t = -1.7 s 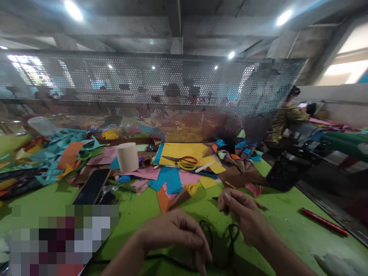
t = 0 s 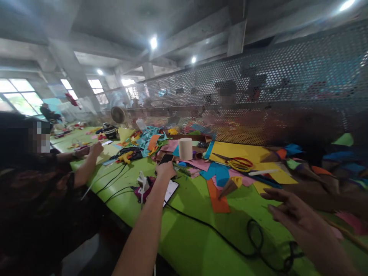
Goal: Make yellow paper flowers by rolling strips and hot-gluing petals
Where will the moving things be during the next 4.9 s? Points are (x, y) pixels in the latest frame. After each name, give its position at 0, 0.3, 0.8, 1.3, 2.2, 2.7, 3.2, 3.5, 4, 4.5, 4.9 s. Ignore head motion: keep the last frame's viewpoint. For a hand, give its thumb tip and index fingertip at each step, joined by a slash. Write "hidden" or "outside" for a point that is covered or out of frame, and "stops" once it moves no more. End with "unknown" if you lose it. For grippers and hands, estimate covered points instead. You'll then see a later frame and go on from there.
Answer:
small plastic packet of black clay: (175, 170) (176, 168) (227, 173) (259, 203) (260, 210) (266, 215) (260, 209) (258, 208) (255, 209) (254, 212) (256, 213)
left hand: (175, 174)/(171, 168) (177, 175)/(172, 168) (237, 183)/(228, 176) (263, 214)/(250, 205) (259, 203)/(256, 205) (263, 205)/(262, 207) (257, 199)/(258, 203) (260, 199)/(258, 203) (260, 199)/(256, 206) (265, 204)/(258, 209) (268, 206)/(257, 209)
right hand: (268, 204)/(266, 192) (267, 206)/(265, 193) (269, 202)/(266, 192) (260, 209)/(261, 202) (265, 206)/(264, 203) (270, 207)/(268, 208) (272, 206)/(272, 207) (275, 209)/(268, 205) (268, 208)/(266, 204) (268, 212)/(266, 211) (269, 212)/(269, 213)

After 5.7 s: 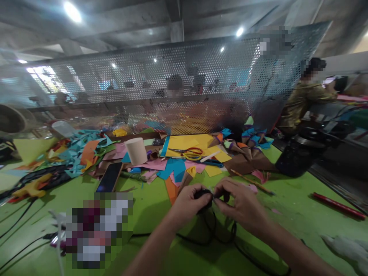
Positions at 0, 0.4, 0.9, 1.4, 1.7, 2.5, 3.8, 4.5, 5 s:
small plastic packet of black clay: (206, 199) (186, 189) (179, 189) (194, 191) (200, 194) (204, 199) (203, 198) (198, 192) (203, 193)
left hand: (217, 195)/(211, 200) (192, 188)/(190, 190) (183, 187)/(179, 193) (197, 190)/(196, 187) (204, 191)/(202, 192) (211, 196)/(206, 197) (212, 197)/(206, 199) (205, 188)/(204, 188) (209, 188)/(203, 189)
right hand: (218, 198)/(216, 198) (217, 191)/(215, 188) (216, 179)/(216, 177) (269, 234)/(259, 224) (207, 188)/(207, 186) (212, 198)/(207, 194) (215, 200)/(211, 199) (215, 189)/(212, 185) (209, 191)/(210, 192)

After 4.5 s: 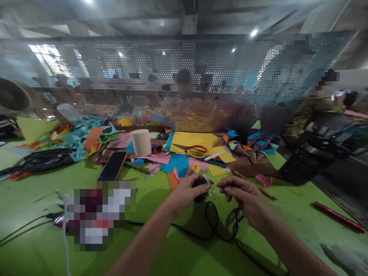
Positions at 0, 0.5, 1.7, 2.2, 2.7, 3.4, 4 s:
small plastic packet of black clay: (201, 189) (206, 190) hidden hidden (164, 185) stops
brown paper cone with yellow swirl top: (193, 172) (193, 172) (193, 172) (193, 172) (194, 172) (197, 168) (203, 173)
left hand: (212, 185)/(209, 185) (216, 186)/(209, 186) (174, 172)/(175, 171) (182, 172)/(180, 171) (200, 179)/(191, 171) (196, 173)/(194, 167) (209, 180)/(207, 170)
right hand: (221, 188)/(219, 183) (215, 189)/(215, 190) (223, 183)/(223, 189) (226, 182)/(221, 182) (227, 182)/(228, 190) (225, 183)/(223, 183) (235, 174)/(232, 181)

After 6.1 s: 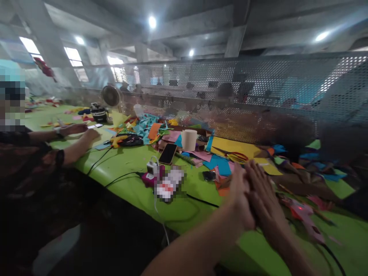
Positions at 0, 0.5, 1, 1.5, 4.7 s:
left hand: (247, 164)/(264, 160) (238, 163)/(252, 156) (237, 166)/(245, 160) (231, 171)/(248, 173) (239, 173)/(247, 166)
right hand: (249, 190)/(247, 164) (234, 197)/(233, 169) (233, 189)/(229, 167) (245, 167)/(239, 155) (228, 175)/(225, 157)

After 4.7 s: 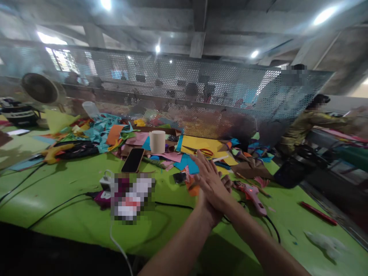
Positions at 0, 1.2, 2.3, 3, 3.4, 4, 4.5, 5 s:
brown paper cone with yellow swirl top: (203, 178) (203, 178) hidden (221, 180) (220, 180) (217, 179) (219, 180) (220, 179)
small piece of black clay: hidden (220, 162) (234, 160) (234, 161) (232, 164) hidden hidden hidden
left hand: (204, 173)/(211, 164) (206, 158)/(205, 155) unknown
right hand: (193, 178)/(190, 159) (223, 164)/(224, 163) (240, 162)/(237, 160) (237, 164)/(234, 162) (235, 165)/(232, 163) (233, 165)/(230, 163) stops

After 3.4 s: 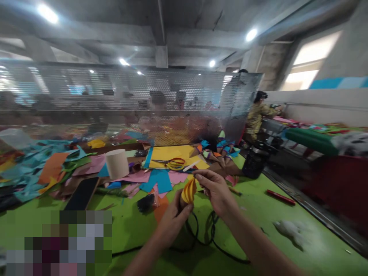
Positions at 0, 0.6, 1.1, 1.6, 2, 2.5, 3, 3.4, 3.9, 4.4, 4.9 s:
brown paper cone with yellow swirl top: (187, 195) (185, 195) (185, 196) (186, 195) (185, 194) (186, 195) (185, 195) (184, 193) (154, 180) (180, 204) (160, 190)
left hand: (192, 203)/(190, 190) (189, 200)/(186, 188) (190, 201)/(189, 189) (191, 201)/(190, 189) (190, 201)/(188, 187) (190, 203)/(186, 186) (190, 203)/(187, 187) (188, 198)/(186, 186) (159, 179)/(161, 182) (191, 211)/(194, 199) (173, 194)/(172, 183)
right hand: (195, 176)/(194, 174) (192, 178)/(191, 174) (192, 179)/(191, 176) (191, 179)/(191, 177) (194, 177)/(192, 171) (193, 178)/(193, 179) (193, 177)/(191, 176) (195, 173)/(191, 170) (185, 186)/(181, 186) (155, 189)/(155, 188) (163, 176)/(165, 172)

